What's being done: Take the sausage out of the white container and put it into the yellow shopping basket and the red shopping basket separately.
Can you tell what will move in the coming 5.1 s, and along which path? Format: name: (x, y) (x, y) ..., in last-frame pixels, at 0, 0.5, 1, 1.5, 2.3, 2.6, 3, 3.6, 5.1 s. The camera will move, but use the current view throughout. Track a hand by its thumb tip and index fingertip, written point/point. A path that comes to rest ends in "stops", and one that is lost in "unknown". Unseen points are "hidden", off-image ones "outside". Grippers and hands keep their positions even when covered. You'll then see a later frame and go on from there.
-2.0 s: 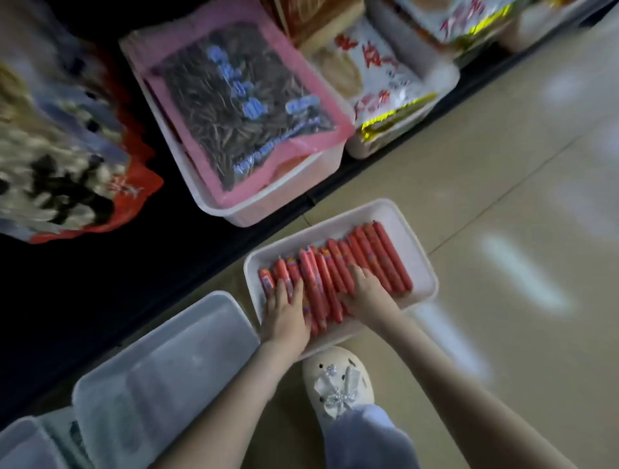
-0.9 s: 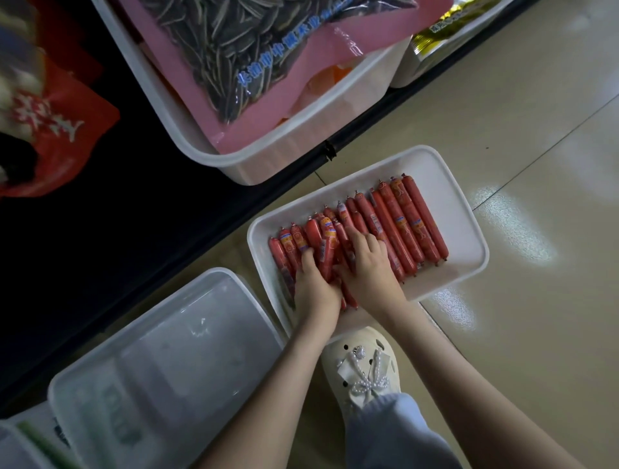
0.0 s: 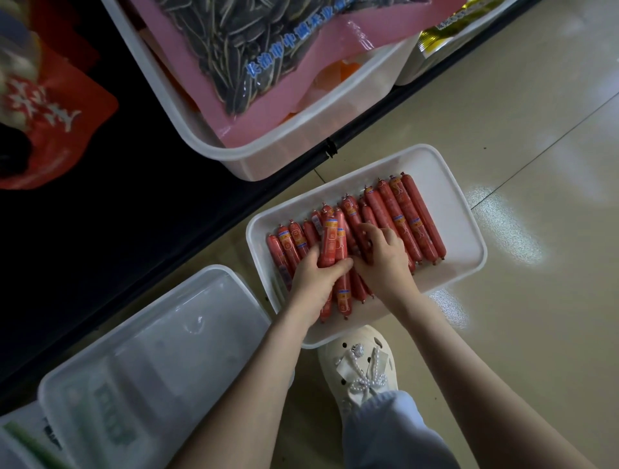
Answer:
bunch of red sausages: (335, 256) (315, 263) (318, 265) (324, 263) hidden hidden hidden hidden hidden
bunch of thin red sausages: (363, 237) (359, 249) (361, 246) (361, 250) hidden hidden hidden hidden outside
left hand: (352, 260)/(345, 247) (334, 257)/(323, 244) (333, 259)/(325, 246) (343, 257)/(333, 241) unknown
right hand: (352, 255)/(365, 223) (364, 252)/(396, 215) (352, 261)/(358, 248) (344, 269)/(343, 251) unknown

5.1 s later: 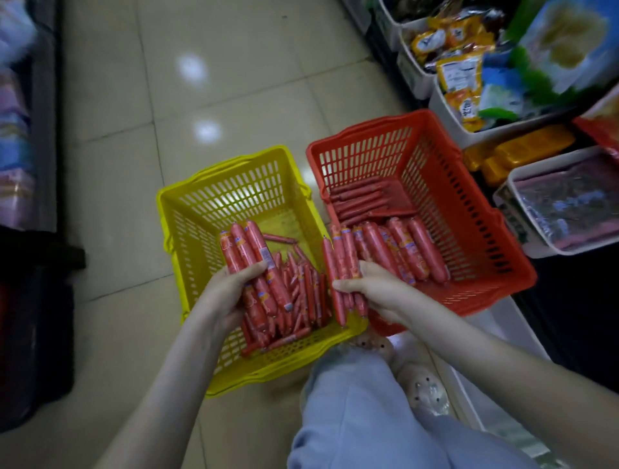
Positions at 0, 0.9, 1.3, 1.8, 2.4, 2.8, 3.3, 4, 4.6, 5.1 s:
bunch of red sausages: (256, 273) (285, 284) (323, 269) (351, 231) (355, 210) (354, 212) (362, 205) stops
bunch of thin red sausages: (345, 271) (315, 296) (315, 296) (315, 296) (315, 296) (315, 296) (315, 296) hidden hidden hidden
left hand: (271, 267)/(271, 259) (297, 282)/(297, 271) (333, 257)/(343, 254) (342, 236)/(363, 240) (342, 218)/(331, 195) (340, 223)/(330, 202) (463, 247)/(451, 209) outside outside outside
right hand: (331, 289)/(328, 276) (316, 276)/(315, 257) (321, 284)/(321, 242) (346, 269)/(351, 221) (379, 218)/(368, 203) (374, 212)/(368, 189) (513, 248)/(518, 213) outside outside outside

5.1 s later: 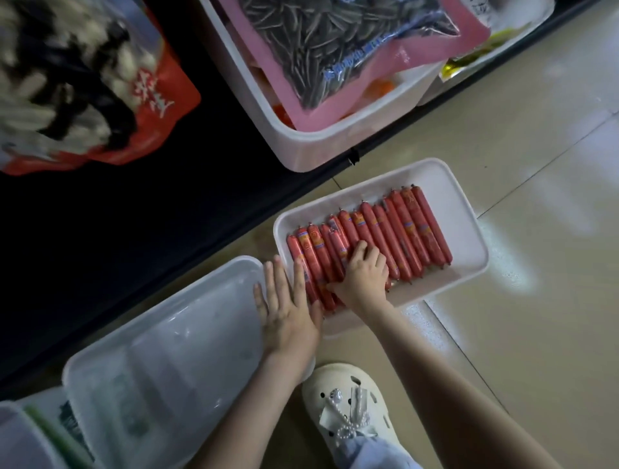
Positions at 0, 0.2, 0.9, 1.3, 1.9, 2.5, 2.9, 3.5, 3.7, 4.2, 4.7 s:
bunch of red sausages: (340, 251) (339, 251) (353, 245) (335, 270) (241, 437) hidden hidden hidden hidden hidden hidden
left hand: (314, 301)/(292, 257) (312, 295)/(290, 246) (315, 275)/(304, 242) (332, 246)/(340, 248) (235, 407)/(270, 355) unknown
right hand: (327, 281)/(367, 239) (330, 278)/(367, 231) (345, 267)/(356, 248) (319, 290)/(313, 267) outside/(205, 379) unknown

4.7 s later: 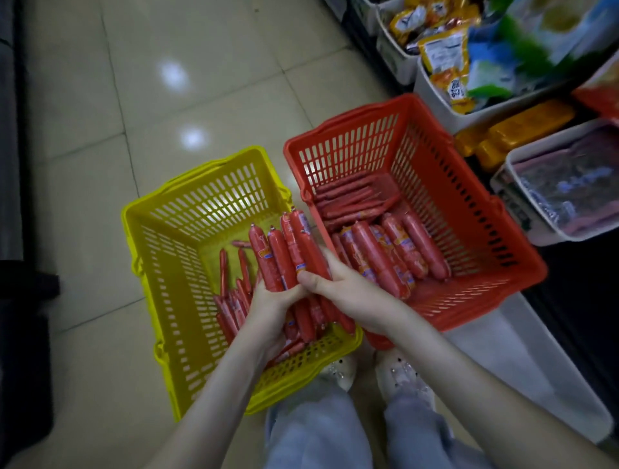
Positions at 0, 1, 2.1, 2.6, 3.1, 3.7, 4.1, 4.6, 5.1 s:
bunch of red sausages: (295, 274) (184, 292) (266, 281) (278, 262) (275, 231) (288, 228) (274, 223) (302, 200) (343, 200)
red sausage: hidden hidden hidden (327, 249) (335, 192) (353, 180) stops
left hand: (317, 280)/(313, 261) (217, 300)/(212, 284) (293, 301)/(285, 262) (303, 276)/(294, 248) (297, 243)/(288, 225) (312, 238)/(305, 218) (295, 231)/(284, 212) (281, 221)/(287, 188) (332, 216)/(316, 187)
right hand: (299, 271)/(296, 242) (266, 306)/(264, 279) (273, 282)/(266, 255) (319, 259)/(312, 242) (358, 203)/(342, 182) (301, 233)/(297, 197) (362, 212)/(342, 187) (349, 204)/(334, 166) (381, 207)/(372, 191)

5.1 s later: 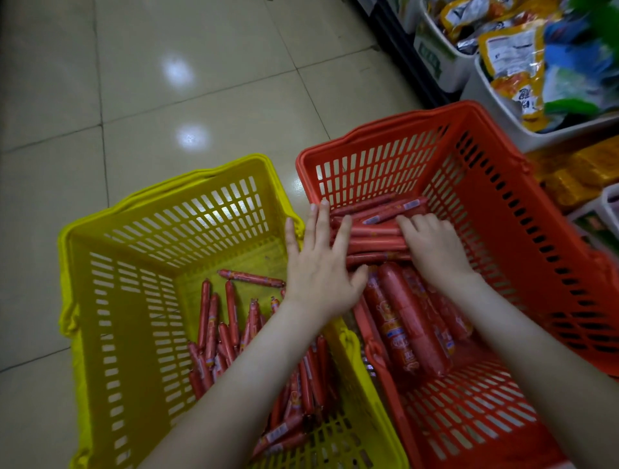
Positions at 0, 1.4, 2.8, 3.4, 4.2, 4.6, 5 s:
bunch of red sausages: (372, 237) (377, 221) stops

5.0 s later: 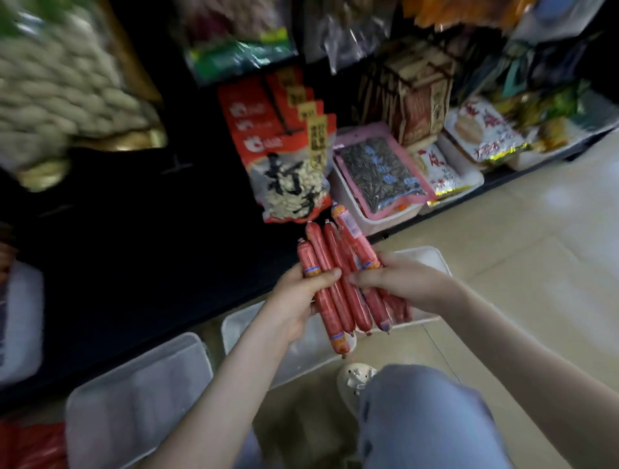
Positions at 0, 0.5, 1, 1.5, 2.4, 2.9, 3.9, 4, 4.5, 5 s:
pair of red sausages: (326, 287) (93, 374) outside outside outside outside outside outside outside hidden
bunch of red sausages: (366, 271) (23, 434) hidden outside outside outside outside outside outside hidden
left hand: (342, 274)/(340, 260) outside unknown
right hand: (347, 281)/(343, 282) outside unknown

